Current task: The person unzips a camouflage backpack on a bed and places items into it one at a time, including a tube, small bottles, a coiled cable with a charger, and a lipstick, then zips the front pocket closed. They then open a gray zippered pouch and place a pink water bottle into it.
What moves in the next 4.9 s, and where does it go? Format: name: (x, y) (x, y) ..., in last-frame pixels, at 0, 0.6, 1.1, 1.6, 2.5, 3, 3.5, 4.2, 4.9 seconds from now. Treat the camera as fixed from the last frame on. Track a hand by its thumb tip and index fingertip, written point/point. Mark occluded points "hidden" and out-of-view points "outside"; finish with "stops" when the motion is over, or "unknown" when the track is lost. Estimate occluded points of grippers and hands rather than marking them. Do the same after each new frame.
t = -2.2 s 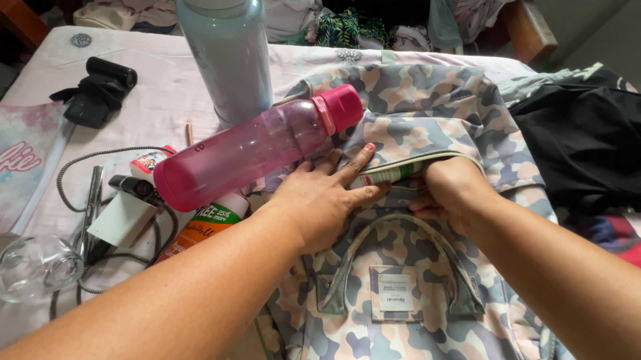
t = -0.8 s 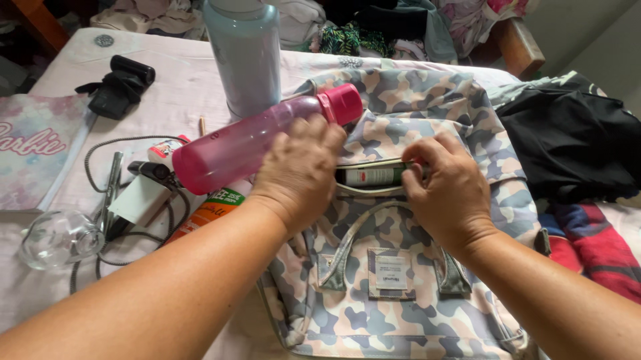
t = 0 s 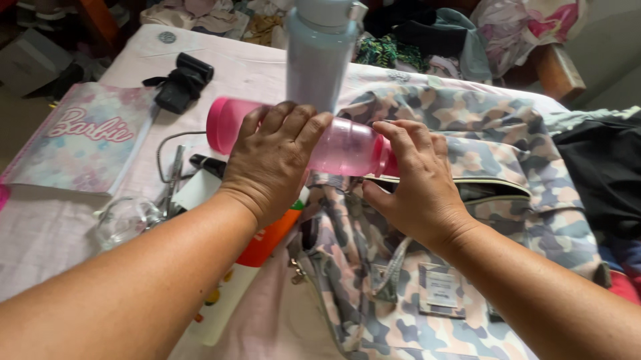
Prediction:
pink water bottle: (306, 138) (242, 95) (213, 33) (221, 49) (210, 66) stops
small white bottle with red cap: (232, 146) (232, 146) (232, 146) (232, 146) (233, 141) (230, 132) (236, 114) (348, 151) (467, 198)
left hand: (303, 163)/(325, 113) (245, 128)/(248, 65) (249, 94)/(210, 46) (250, 100)/(211, 64) (255, 155)/(241, 143) (251, 158)/(245, 129) (261, 135)/(247, 101) (354, 168)/(338, 132) (402, 214)/(425, 192)
right hand: (368, 188)/(377, 122) (277, 132)/(291, 85) (238, 58)/outside (269, 150)/(266, 124) (289, 166)/(274, 152) (283, 174)/(288, 161) (297, 171)/(299, 167) (372, 131)/(361, 148) (463, 196)/(476, 185)

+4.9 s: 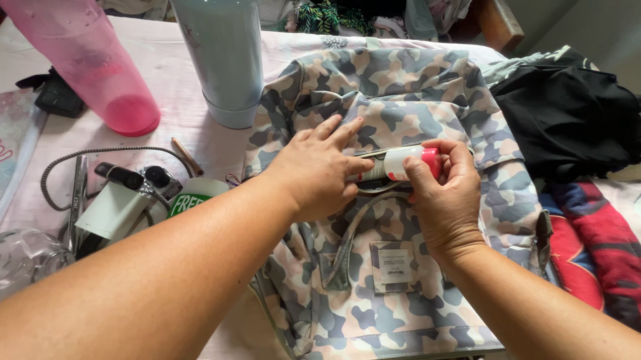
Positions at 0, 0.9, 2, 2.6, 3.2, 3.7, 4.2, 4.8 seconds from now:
small white bottle with red cap: (411, 163) (410, 133) (413, 143) hidden hidden hidden hidden hidden
white charger with braided cable: (110, 210) (110, 210) (110, 210) (152, 191) (93, 205) (150, 206) (162, 201) (174, 118)
left hand: (352, 189)/(374, 163) (358, 176)/(378, 109) (221, 170)/(213, 143) (115, 163)/(108, 169) (79, 65)/(93, 68) (134, 190)/(98, 165) (114, 176)/(118, 174) (135, 114)/(122, 105)
right hand: (410, 161)/(422, 147) (408, 154)/(419, 146) (284, 171)/(280, 159) (195, 182)/(186, 159) (151, 187)/(143, 169) (181, 248)/(117, 195) (175, 225)/(135, 194) (203, 113)/(201, 107)

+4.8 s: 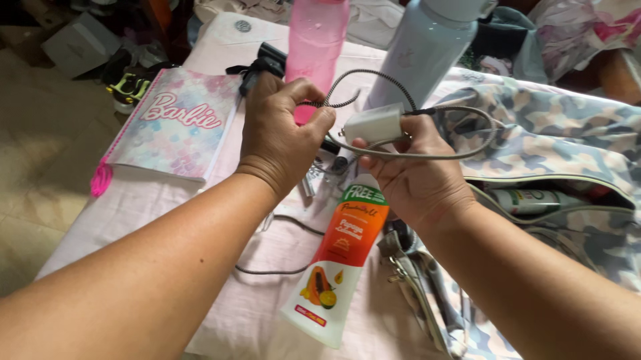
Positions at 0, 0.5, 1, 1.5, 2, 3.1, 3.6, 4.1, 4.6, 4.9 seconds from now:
white charger with braided cable: (375, 125) (459, 119) (515, 124) (563, 161) (595, 173) outside (589, 196) (571, 200) (553, 216) (582, 218)
left hand: (331, 115)/(319, 106) (446, 106)/(410, 96) (515, 115)/(471, 96) (563, 149)/(530, 128) (599, 124)/(568, 133) (498, 268)/(462, 260) (506, 179)/(488, 183) (568, 174)/(548, 171) (546, 184)/(525, 174) (554, 180)/(544, 174)
right hand: (386, 124)/(379, 118) (473, 116)/(447, 119) (535, 158)/(512, 152) (609, 155)/(568, 151) (590, 185)/(535, 140) (619, 151)/(606, 161) (526, 208)/(551, 190) (558, 202)/(528, 194) (583, 190)/(520, 184) (597, 205)/(539, 217)

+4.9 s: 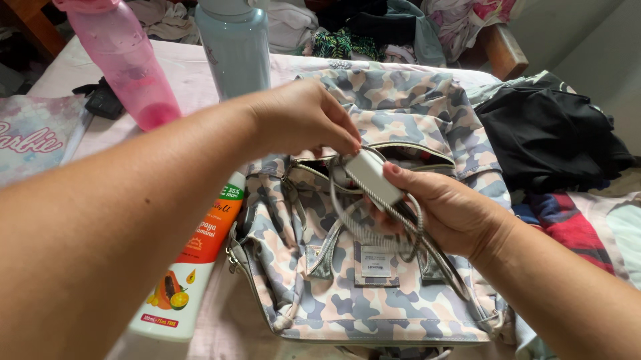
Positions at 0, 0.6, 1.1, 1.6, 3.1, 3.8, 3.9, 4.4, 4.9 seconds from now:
white charger with braided cable: (374, 177) (403, 120) (430, 149) (382, 185) (385, 158) (393, 161) (392, 163) (376, 189) (401, 156)
left hand: (354, 147)/(358, 144) (346, 152)/(351, 144) (351, 122)/(346, 135) (417, 109)/(408, 105) (381, 128)/(383, 153) (368, 127)/(365, 135) (362, 138)/(351, 140) (331, 156)/(326, 143) (333, 123)/(327, 122)
right hand: (394, 164)/(365, 182) (419, 115)/(392, 122) (418, 154)/(429, 154) (374, 206)/(373, 167) (376, 168)/(362, 172) (377, 187)/(375, 191) (380, 191)/(382, 194) (369, 214)/(368, 221) (389, 166)/(386, 173)

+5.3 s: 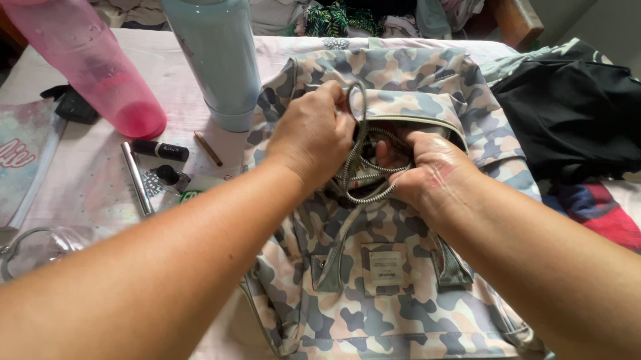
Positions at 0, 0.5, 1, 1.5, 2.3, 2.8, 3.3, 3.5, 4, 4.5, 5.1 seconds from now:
white charger with braided cable: (381, 155) (420, 164) (403, 142) (400, 130) (382, 132) (368, 138) (374, 144) (370, 146) (372, 141) (377, 138) (384, 140)
left hand: (343, 108)/(343, 109) (411, 185)/(415, 115) (404, 235)/(398, 145) (356, 179)/(388, 136) (338, 155)/(352, 133) (328, 158)/(340, 122) (334, 176)/(305, 166) (346, 194)/(317, 192) (328, 161)/(324, 151) (333, 134)/(342, 128) (324, 173)/(347, 136)
right hand: (402, 129)/(399, 124) (396, 109)/(377, 110) (410, 109)/(380, 110) (405, 108)/(381, 97) (387, 170)/(392, 164) (374, 185)/(397, 144) (358, 205)/(350, 196) (360, 211)/(352, 190) (362, 189)/(354, 188) (365, 199)/(356, 200) (354, 209)/(351, 193)

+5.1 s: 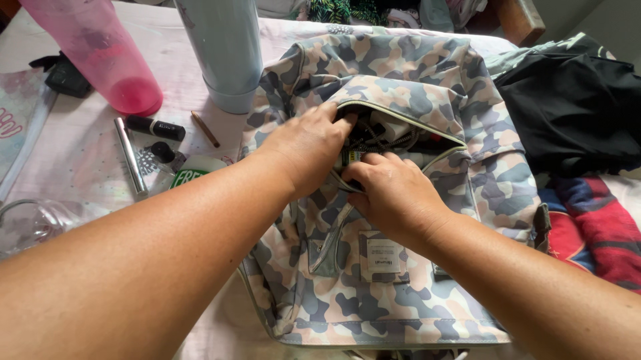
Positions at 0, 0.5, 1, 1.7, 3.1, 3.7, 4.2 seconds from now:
small clear bottle with black cap: (167, 156) (167, 156) (167, 156) (167, 156) (176, 164) (161, 127) (227, 116)
left hand: (322, 160)/(347, 123) (315, 147)/(326, 141) (321, 149)/(328, 144) (329, 153)/(321, 142) (113, 187)/(116, 163) (162, 136)/(167, 121) (225, 128)/(231, 106)
right hand: (351, 198)/(349, 182) (358, 187)/(351, 186) (360, 181)/(357, 179) (362, 181)/(352, 170) (203, 180)/(171, 144) (183, 129)/(180, 121) (247, 116)/(247, 106)

